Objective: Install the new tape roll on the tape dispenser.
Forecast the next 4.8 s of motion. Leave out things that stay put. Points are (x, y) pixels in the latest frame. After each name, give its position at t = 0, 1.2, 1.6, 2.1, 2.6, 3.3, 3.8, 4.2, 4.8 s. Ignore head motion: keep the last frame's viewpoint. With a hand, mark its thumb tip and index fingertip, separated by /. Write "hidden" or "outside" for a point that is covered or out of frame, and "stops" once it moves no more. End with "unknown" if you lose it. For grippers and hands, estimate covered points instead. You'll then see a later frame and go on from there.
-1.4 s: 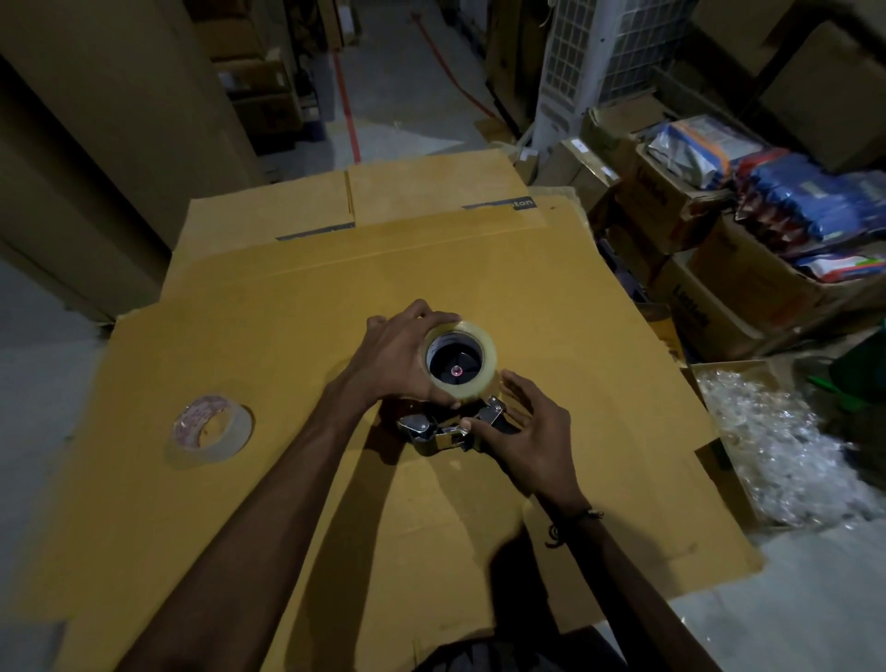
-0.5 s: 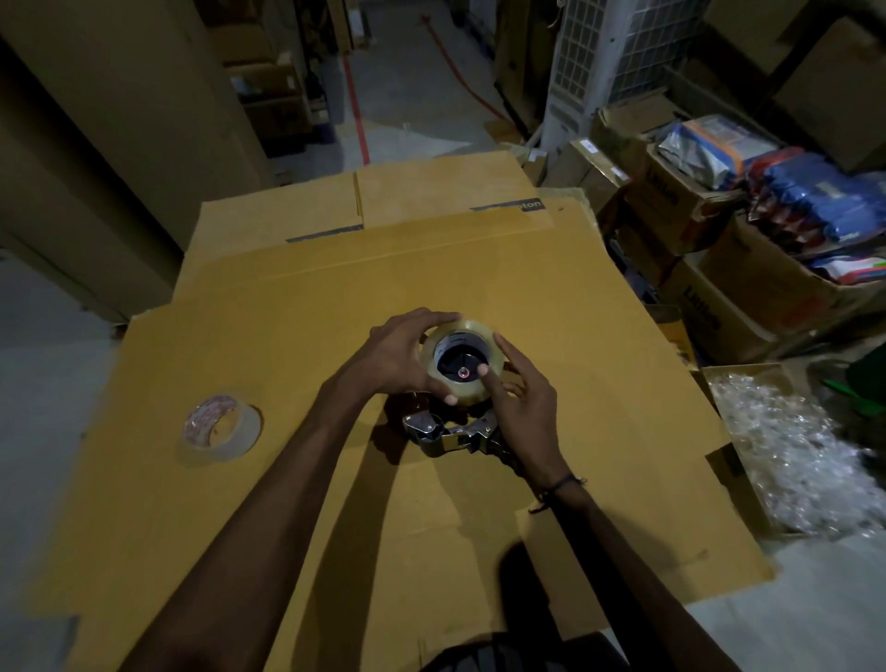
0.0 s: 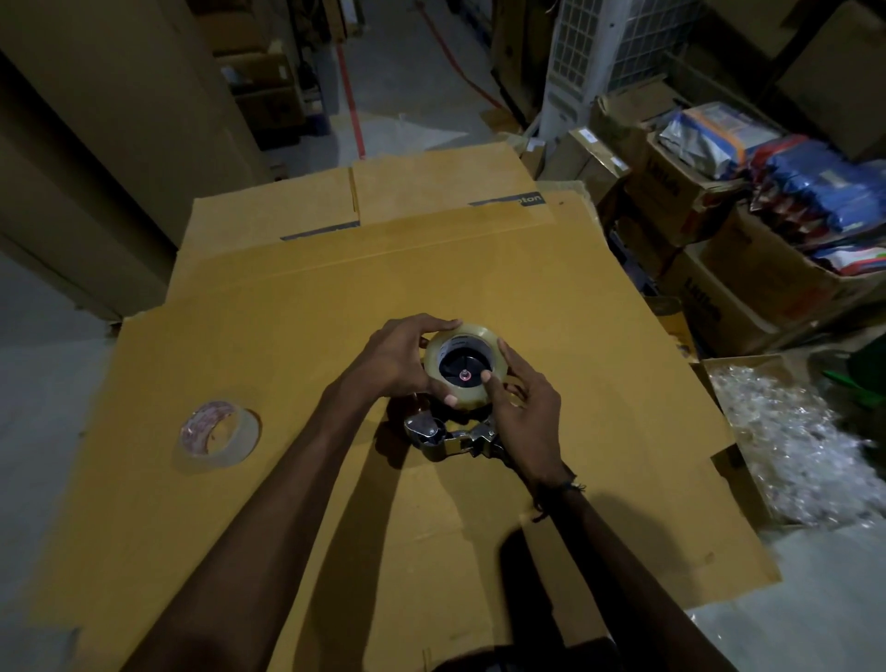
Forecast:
full yellowish clear tape roll: (465, 366) (466, 377) (465, 376) (463, 382) (461, 385) (486, 384) (499, 376) stops
black handheld tape dispenser: (475, 435) (475, 435) (475, 435) (470, 438) (449, 438) (458, 435) (476, 429) stops
left hand: (459, 405)/(458, 320) (462, 412)/(457, 337) (467, 414)/(457, 334) (439, 414)/(418, 375) (428, 431)/(420, 424) (432, 409)/(425, 404) (442, 395)/(429, 374) (442, 394)/(432, 368) (457, 397)/(449, 371)
right hand: (488, 372)/(501, 340) (477, 382)/(495, 353) (479, 377)/(493, 346) (488, 399)/(489, 372) (450, 445)/(447, 440) (470, 441)/(460, 420) (486, 384)/(511, 339) (495, 405)/(493, 343) (503, 402)/(497, 335)

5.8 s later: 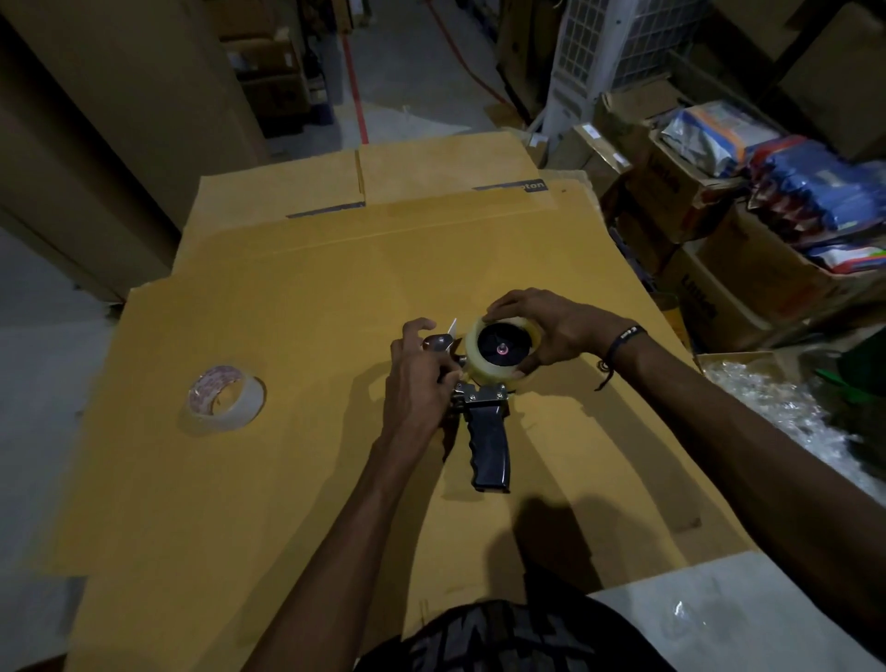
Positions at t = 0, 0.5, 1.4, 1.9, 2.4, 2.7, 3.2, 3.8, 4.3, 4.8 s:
full yellowish clear tape roll: (503, 348) (503, 351) (496, 353) (495, 354) (496, 356) (496, 357) (485, 357) (485, 359) (478, 365) (477, 368)
black handheld tape dispenser: (482, 398) (480, 398) (475, 400) (478, 405) (478, 406) (479, 407) (478, 410) (486, 415) (490, 422) (487, 426)
left hand: (455, 375)/(457, 375) (452, 385)/(451, 382) (428, 394)/(424, 390) (427, 401)/(423, 401) (414, 404)/(409, 411) (406, 405)/(403, 409) (404, 408)/(403, 410) (411, 415)/(414, 409) (416, 428)/(419, 423) (418, 435)/(419, 427)
right hand: (517, 377)/(491, 318) (526, 372)/(482, 321) (506, 382)/(480, 319) (516, 380)/(476, 324) (523, 378)/(475, 329) (534, 372)/(469, 335) (498, 381)/(478, 322) (508, 378)/(466, 326) (487, 457)/(492, 382) (461, 444)/(491, 375)

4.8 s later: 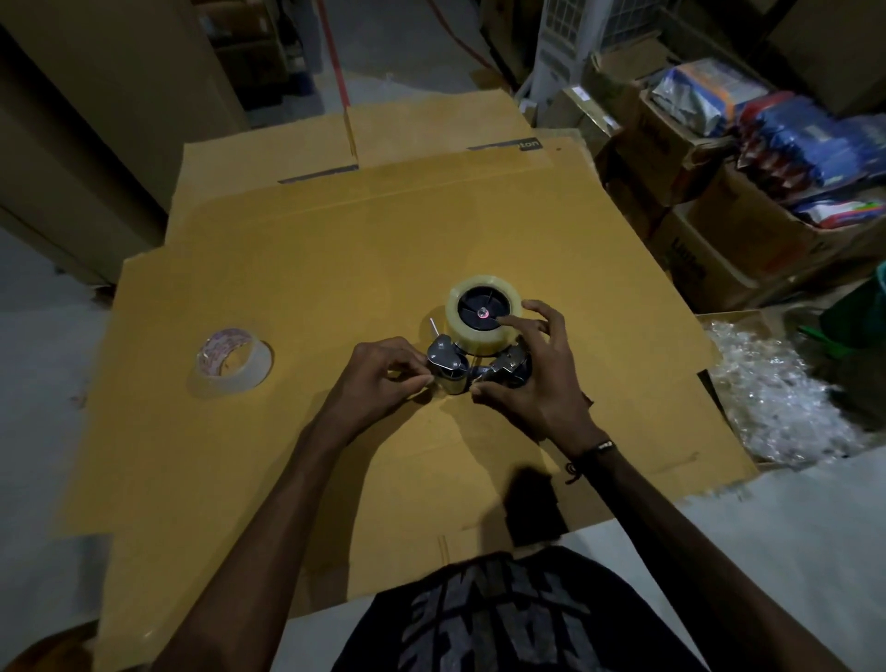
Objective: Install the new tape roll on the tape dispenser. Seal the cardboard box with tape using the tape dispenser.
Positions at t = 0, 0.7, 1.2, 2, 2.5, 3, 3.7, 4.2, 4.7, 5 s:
full yellowish clear tape roll: (483, 314) (482, 315) (478, 311) (465, 309) (477, 282) (496, 214) (516, 280) (508, 305) (511, 304) (505, 300)
black handheld tape dispenser: (496, 370) (501, 364) (494, 360) (481, 359) (491, 337) (506, 276) (528, 340) (522, 363) (530, 362) (530, 358)
left hand: (428, 382)/(429, 375) (432, 380)/(417, 352) (460, 387)/(424, 336) (429, 399)/(410, 357) (442, 381)/(424, 333) (451, 312)/(439, 265) (449, 376)/(442, 337) (456, 384)/(443, 342) (470, 395)/(451, 335) (473, 396)/(451, 335)
right hand: (471, 388)/(498, 321) (506, 374)/(534, 341) (498, 364)/(516, 338) (472, 369)/(519, 366) (479, 346)/(512, 366) (499, 280)/(526, 287) (529, 354)/(560, 330) (518, 379)/(556, 353) (520, 381)/(557, 349) (516, 370)/(556, 347)

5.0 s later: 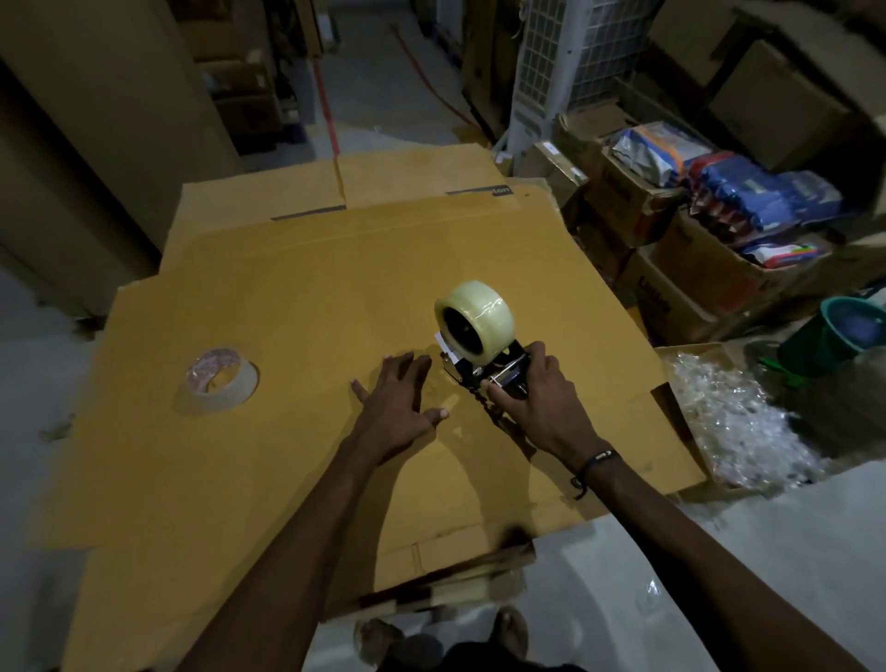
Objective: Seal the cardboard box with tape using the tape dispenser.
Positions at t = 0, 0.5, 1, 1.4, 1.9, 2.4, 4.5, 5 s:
full yellowish clear tape roll: (475, 321) (481, 326) (481, 325) (485, 331) (506, 352) (546, 390) (641, 510) (651, 517)
black handheld tape dispenser: (497, 374) (498, 377) (493, 378) (496, 384) (517, 410) (558, 452) (661, 587) (668, 595)
left hand: (447, 411)/(427, 356) (451, 414)/(426, 350) (448, 411)/(426, 353) (448, 416)/(428, 364) (451, 412)/(427, 362) (448, 410)/(427, 363) (534, 465)/(496, 410) unknown
right hand: (485, 384)/(520, 364) (491, 386)/(523, 366) (489, 387)/(533, 332) (494, 398)/(539, 342) (510, 425)/(552, 366) (549, 469)/(601, 403) (648, 598)/(692, 534) unknown

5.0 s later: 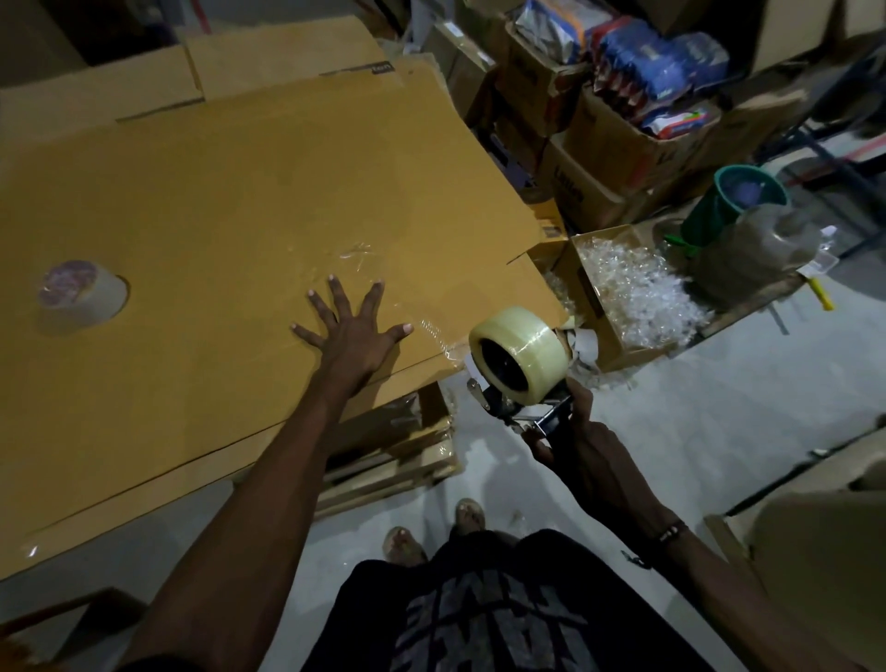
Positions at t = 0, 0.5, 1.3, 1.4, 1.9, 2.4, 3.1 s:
full yellowish clear tape roll: (509, 345) (520, 350) (542, 348) (532, 331) (431, 257) (318, 205) (317, 158)
black handheld tape dispenser: (523, 403) (531, 408) (586, 396) (580, 379) (484, 291) (372, 217) (355, 155)

